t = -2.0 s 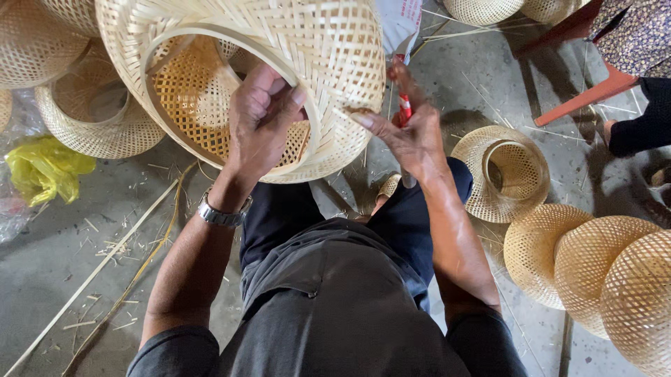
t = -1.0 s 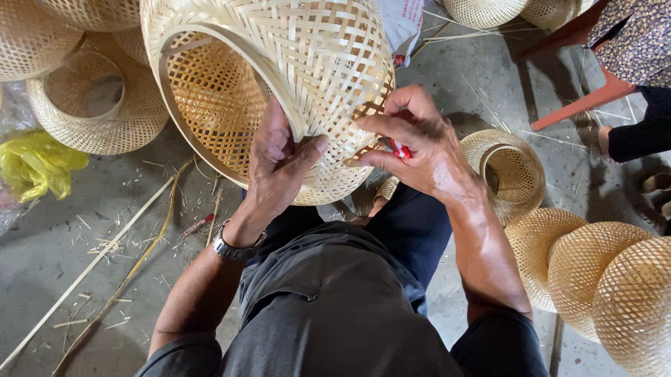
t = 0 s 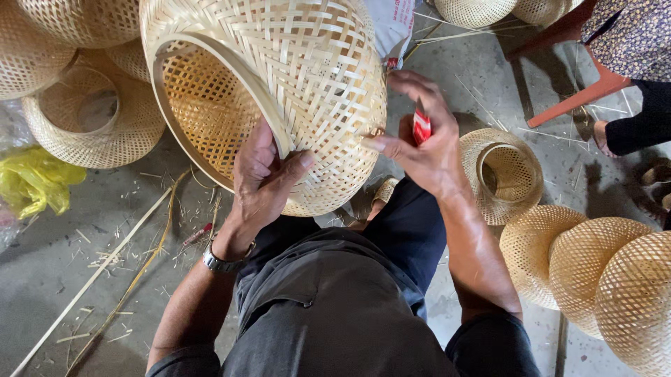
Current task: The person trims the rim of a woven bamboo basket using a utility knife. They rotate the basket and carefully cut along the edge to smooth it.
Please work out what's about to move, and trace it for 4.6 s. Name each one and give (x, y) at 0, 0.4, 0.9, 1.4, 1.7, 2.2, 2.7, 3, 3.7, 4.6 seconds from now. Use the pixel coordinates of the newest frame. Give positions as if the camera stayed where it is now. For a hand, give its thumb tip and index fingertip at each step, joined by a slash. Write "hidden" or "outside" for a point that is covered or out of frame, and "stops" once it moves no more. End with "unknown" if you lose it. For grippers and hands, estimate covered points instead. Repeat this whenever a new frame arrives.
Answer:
woven bamboo basket: (264, 96) (277, 95) (285, 95) (284, 98) (286, 97) (264, 82) (266, 92) (245, 96) (205, 87) (199, 102)
knife with red-wrapped blade: (421, 128) (415, 139) (394, 144) (390, 147) (418, 156) (395, 133) (396, 153) (404, 165) (384, 199) (392, 182)
left hand: (314, 155)/(296, 99) (309, 162)/(297, 113) (287, 162)/(275, 109) (288, 165)/(278, 113) (298, 171)/(288, 115) (312, 173)/(305, 132) (183, 70)/(234, 57) (247, 65)/(260, 38) (276, 77)/(281, 65) (298, 109)/(294, 82)
right hand: (365, 142)/(392, 81) (364, 176)/(372, 117) (348, 190)/(357, 117) (344, 194)/(350, 123) (363, 190)/(378, 106) (354, 153)/(383, 76) (356, 176)/(387, 95) (369, 165)/(389, 114) (382, 166)/(364, 161) (329, 160)/(328, 118)

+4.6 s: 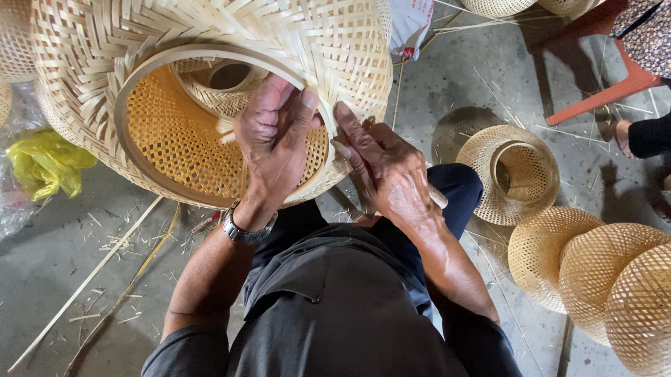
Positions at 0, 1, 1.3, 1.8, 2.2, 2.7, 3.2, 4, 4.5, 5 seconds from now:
woven bamboo basket: (212, 86) (224, 73) (246, 77) (285, 84) (286, 89) (290, 90) (287, 91) (364, 41) (363, 66) (329, 53)
knife with red-wrapped blade: (404, 174) (420, 101) (412, 105) (426, 145) (418, 158) (418, 161) (417, 170) (403, 196) (398, 210) (450, 133)
left hand: (310, 96)/(308, 69) (330, 136)/(337, 108) (346, 153)/(349, 130) (275, 96)/(288, 75) (320, 98)/(333, 93) (342, 124)/(347, 115) (295, 101)/(320, 80) (292, 6)/outside (236, 51)/(279, 2) (179, 70)/(203, 43)
right hand: (340, 150)/(341, 106) (367, 109)/(415, 41) (362, 132)/(406, 48) (391, 150)/(415, 90) (389, 153)/(406, 116) (392, 160)/(405, 125) (389, 168)/(406, 135) (410, 174)/(400, 170) (448, 136)/(426, 119) (436, 113)/(434, 106)

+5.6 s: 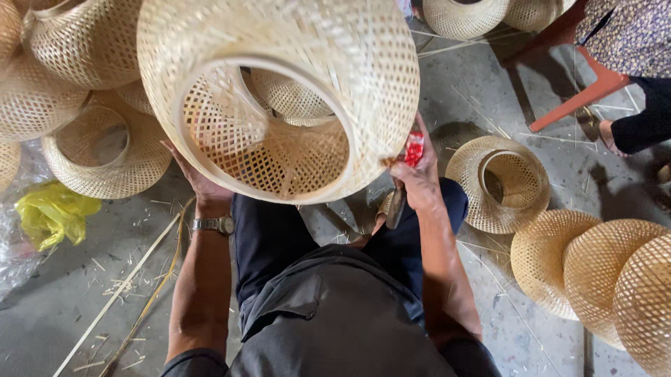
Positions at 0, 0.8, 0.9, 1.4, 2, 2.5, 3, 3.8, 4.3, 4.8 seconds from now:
woven bamboo basket: (279, 84) (320, 113) (324, 119) (326, 139) (357, 117) (361, 93) (379, 70) (384, 74) (391, 102) outside
knife with red-wrapped blade: (411, 159) (400, 196) (396, 204) (391, 208) (392, 209) (435, 179) (456, 168) (446, 174) (423, 197) (424, 84)
left hand: (163, 134)/(192, 107) (221, 155)/(227, 126) (239, 162)/(231, 125) (276, 149)/(267, 120) (343, 91)/(289, 70) (283, 74)/(286, 63) (286, 51)/(297, 42) (296, 64)/(307, 49) (315, 86)/(317, 54) (391, 10)/outside
right hand: (385, 166)/(407, 119) (402, 181)/(396, 177) (407, 182)/(394, 180) (406, 173)/(389, 182) (417, 174)/(390, 177) (452, 133)/(432, 146) (483, 102)/(457, 121) (476, 127)/(456, 145) (460, 166)/(434, 167) (481, 28)/(464, 14)

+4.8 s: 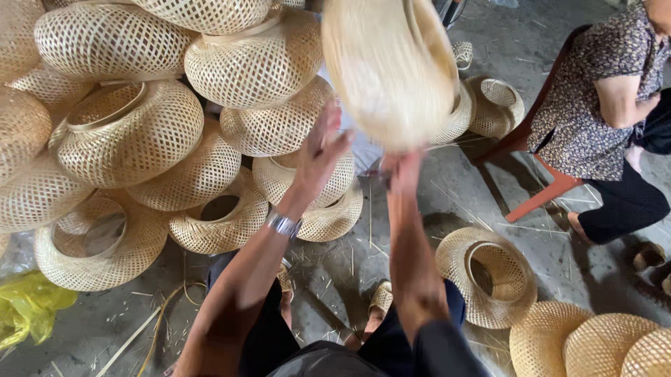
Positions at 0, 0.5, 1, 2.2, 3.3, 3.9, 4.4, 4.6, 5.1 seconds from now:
woven bamboo basket: (390, 65) (351, 16) hidden hidden hidden hidden hidden hidden hidden
woven bamboo basket: (485, 278) (485, 278) (485, 278) (441, 216) (324, 198) (262, 202) (264, 197) (248, 203) (250, 212)
knife with red-wrapped blade: (386, 176) (361, 228) (379, 264) (427, 229) (314, 272) (327, 311) (366, 239) (352, 243) (347, 245)
left hand: (351, 135)/(332, 99) (266, 248)/(248, 224) (272, 241)/(260, 220) (160, 341)/(120, 343) (280, 251)/(282, 226) (253, 169)/(265, 170) (240, 166)/(255, 169) (243, 181)/(257, 179) (291, 230)/(285, 223)
right hand: (422, 137)/(409, 127) (355, 201)/(345, 211) (375, 256)/(361, 252) (417, 225)/(428, 207) (313, 273)/(320, 261) (321, 299)/(316, 281) (344, 244)/(352, 225) (327, 250)/(335, 233) (319, 253)/(331, 229)

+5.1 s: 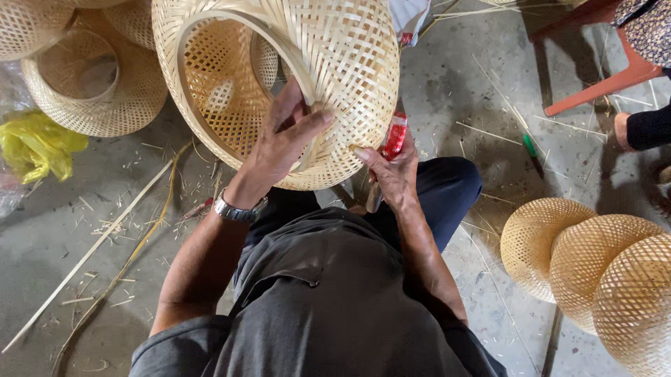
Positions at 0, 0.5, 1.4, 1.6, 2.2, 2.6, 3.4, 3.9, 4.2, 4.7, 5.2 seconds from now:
woven bamboo basket: (276, 79) (271, 81) (259, 81) (255, 78) (257, 85) (262, 88) (282, 89) (241, 57) (196, 53) (220, 65) (245, 77)
knife with red-wrapped blade: (392, 145) (390, 144) (416, 150) (411, 150) (348, 169) (356, 180) (422, 117) (407, 146) (405, 143) (402, 137) (398, 128)
left hand: (331, 115)/(323, 103) (332, 119)/(318, 72) (319, 126)/(299, 82) (316, 125)/(293, 88) (310, 141)/(290, 101) (323, 144)/(307, 111) (192, 64)/(240, 52) (271, 46)/(276, 10) (277, 64)/(283, 31) (288, 90)/(293, 66) (312, 116)/(320, 97)
right hand: (357, 149)/(375, 120) (354, 150)/(372, 120) (416, 141)/(409, 117) (414, 144)/(403, 125) (321, 187)/(332, 123) (337, 177)/(342, 134) (390, 127)/(398, 98) (383, 148)/(399, 109) (384, 140)/(393, 108) (376, 132)/(390, 97) (358, 139)/(387, 78)

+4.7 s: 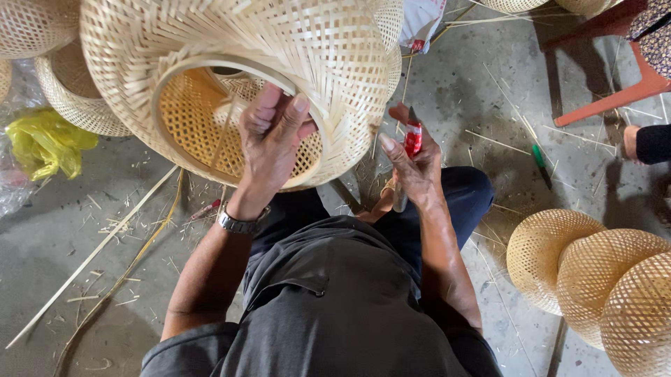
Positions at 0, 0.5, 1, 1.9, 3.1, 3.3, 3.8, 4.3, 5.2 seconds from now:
woven bamboo basket: (235, 75) (258, 87) (266, 91) (231, 84) (213, 83) (214, 81) (224, 64) (220, 63) (238, 72)
knife with red-wrapped blade: (411, 147) (407, 139) (410, 150) (408, 157) (401, 143) (397, 144) (407, 185) (386, 189) (389, 199)
left hand: (301, 101)/(306, 77) (323, 126)/(331, 108) (278, 116)/(286, 94) (312, 104)/(304, 89) (344, 96)/(331, 81) (333, 102)/(327, 80) (308, 100)/(298, 76) (301, 108)/(295, 87) (312, 120)/(307, 94)
right hand: (384, 142)/(399, 108) (368, 149)/(397, 89) (375, 158)/(396, 112) (403, 162)/(405, 142) (378, 159)/(400, 110) (374, 161)/(395, 112) (365, 198)/(379, 125) (343, 199)/(372, 114) (341, 201)/(382, 124)

